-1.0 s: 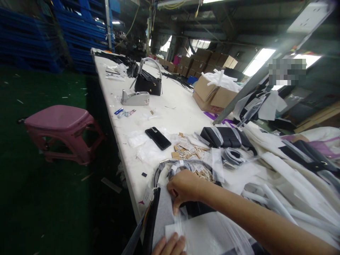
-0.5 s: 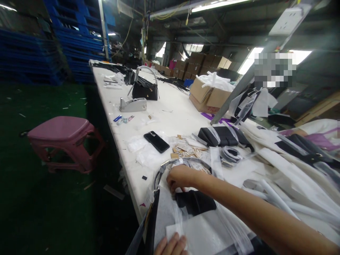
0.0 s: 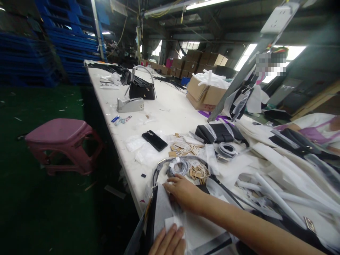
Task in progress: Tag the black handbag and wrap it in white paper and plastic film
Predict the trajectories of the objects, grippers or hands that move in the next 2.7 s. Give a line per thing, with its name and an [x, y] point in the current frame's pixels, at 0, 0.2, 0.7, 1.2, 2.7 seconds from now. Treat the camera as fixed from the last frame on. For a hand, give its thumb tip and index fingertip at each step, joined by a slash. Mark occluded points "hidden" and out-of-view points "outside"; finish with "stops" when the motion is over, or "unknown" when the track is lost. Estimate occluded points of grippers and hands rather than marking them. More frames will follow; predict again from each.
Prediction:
left hand: [175, 251]/[182, 244] outside/[185, 242] outside/[188, 248] [152, 240]/[146, 214] unknown
right hand: [170, 197]/[164, 189] [173, 198]/[165, 188] [203, 186]/[195, 178] [218, 187]/[225, 189] unknown

